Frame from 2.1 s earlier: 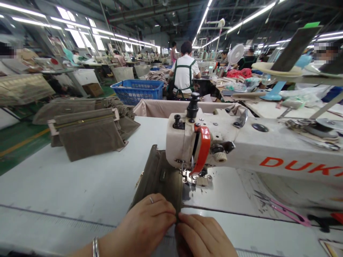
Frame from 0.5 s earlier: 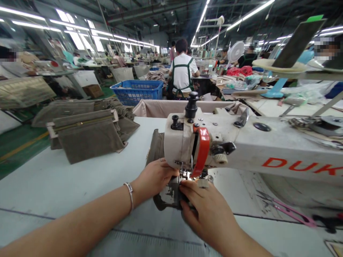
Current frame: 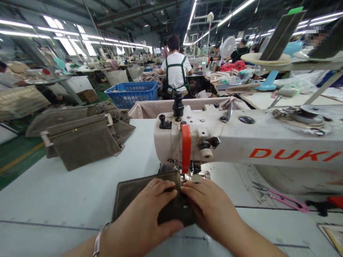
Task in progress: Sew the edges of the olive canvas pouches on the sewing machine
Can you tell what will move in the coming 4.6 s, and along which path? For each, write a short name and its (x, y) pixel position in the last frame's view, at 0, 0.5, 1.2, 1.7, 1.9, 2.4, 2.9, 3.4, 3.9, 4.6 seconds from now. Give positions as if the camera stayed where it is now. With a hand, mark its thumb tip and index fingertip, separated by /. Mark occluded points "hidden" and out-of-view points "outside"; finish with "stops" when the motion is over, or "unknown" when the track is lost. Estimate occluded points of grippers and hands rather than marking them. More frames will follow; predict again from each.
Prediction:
olive canvas pouch: (150, 200) (148, 200) (149, 192) (151, 175) (149, 170) (150, 165) (150, 166) (151, 163) stops
left hand: (178, 227)/(180, 196) (169, 224)/(183, 210) (169, 221)/(184, 205) (174, 195)/(182, 184) (173, 189)/(179, 182) (174, 185)/(178, 184) (175, 183)/(181, 183) (174, 177)/(177, 178) stops
right hand: (193, 197)/(180, 191) (194, 201)/(182, 200) (193, 200)/(180, 197) (193, 195)/(180, 180) (194, 193)/(183, 183) (191, 186)/(193, 191) (187, 188)/(183, 189) (188, 183)/(183, 182) (189, 181)/(180, 176) (188, 181)/(182, 178)

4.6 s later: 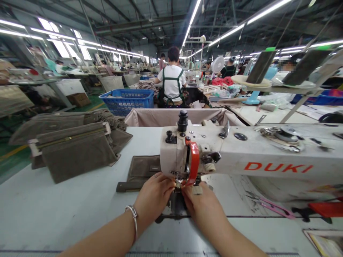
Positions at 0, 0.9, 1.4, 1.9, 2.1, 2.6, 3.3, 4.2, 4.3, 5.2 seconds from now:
olive canvas pouch: (149, 173) outside hidden hidden hidden hidden hidden hidden hidden hidden
olive canvas pouch: (75, 153) (75, 153) (75, 153) (13, 192) outside outside outside outside outside (142, 198)
left hand: (173, 186)/(177, 188) outside (30, 192)/(28, 183) outside unknown

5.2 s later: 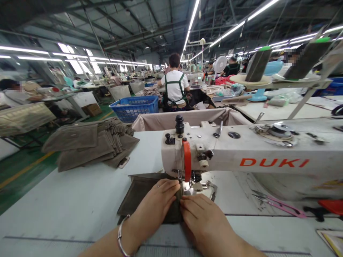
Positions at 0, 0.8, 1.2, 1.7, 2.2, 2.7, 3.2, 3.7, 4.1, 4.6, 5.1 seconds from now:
olive canvas pouch: (150, 196) (151, 194) (152, 194) (153, 194) (154, 194) (154, 192) (155, 184) (154, 185) (155, 184) (154, 180) (155, 168)
left hand: (175, 196)/(186, 187) (174, 194)/(184, 186) (175, 197)/(184, 187) (168, 216)/(185, 202) (174, 204)/(186, 194) (177, 209)/(190, 202) (178, 206)/(186, 202) (182, 205)/(188, 208) (181, 206)/(187, 209) (178, 204)/(185, 202) (178, 185)/(183, 186)
right hand: (184, 216)/(179, 213) (183, 217)/(179, 214) (185, 221)/(178, 217) (199, 193)/(200, 193) (193, 224)/(184, 218) (189, 225)/(179, 219) (194, 218)/(184, 214) (194, 220)/(186, 218) (199, 218)/(187, 211) (197, 213)/(182, 203) (193, 207)/(183, 194)

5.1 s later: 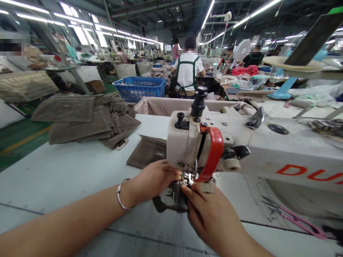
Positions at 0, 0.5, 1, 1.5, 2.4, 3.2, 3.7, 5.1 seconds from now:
olive canvas pouch: (154, 156) (146, 170) (147, 190) (149, 219) (157, 222) (158, 216) (160, 198) (163, 154)
right hand: (192, 204)/(182, 188) (193, 205)/(183, 189) (193, 207)/(182, 192) (181, 207)/(183, 196) outside outside outside/(177, 249) (190, 197)/(182, 185)

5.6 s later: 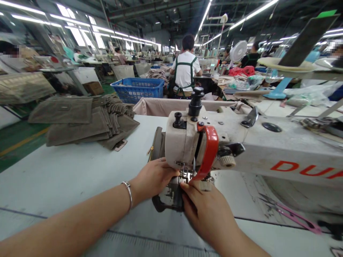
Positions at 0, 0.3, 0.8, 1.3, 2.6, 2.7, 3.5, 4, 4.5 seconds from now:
olive canvas pouch: (161, 151) (151, 162) (148, 193) (146, 203) (148, 182) (150, 179) (152, 164) (151, 165) (152, 162)
left hand: (174, 174)/(180, 176) (176, 183)/(181, 183) (158, 234)/(175, 205) (168, 234)/(182, 221) (172, 208)/(183, 198) (172, 203)/(183, 193) (174, 189)/(180, 185) (179, 184)/(183, 185) (179, 179)/(183, 182)
right hand: (188, 195)/(181, 185) (188, 195)/(181, 187) (190, 202)/(181, 198) (194, 212)/(181, 208) (193, 204)/(180, 193) (195, 204)/(181, 189) (194, 187)/(197, 198) (190, 190)/(183, 190) (190, 184)/(183, 181)

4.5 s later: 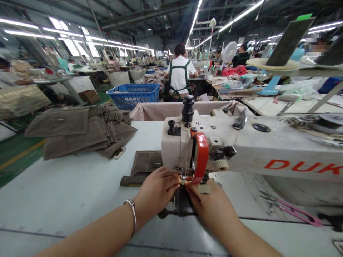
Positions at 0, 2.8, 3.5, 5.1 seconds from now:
olive canvas pouch: (60, 122) (31, 176) outside (143, 188)
left hand: (179, 183)/(184, 185) (70, 158)/(74, 154) (128, 245)/(136, 241) unknown
right hand: (191, 187)/(183, 185) (189, 203)/(180, 196) (162, 248)/(156, 242) (182, 208)/(180, 210)

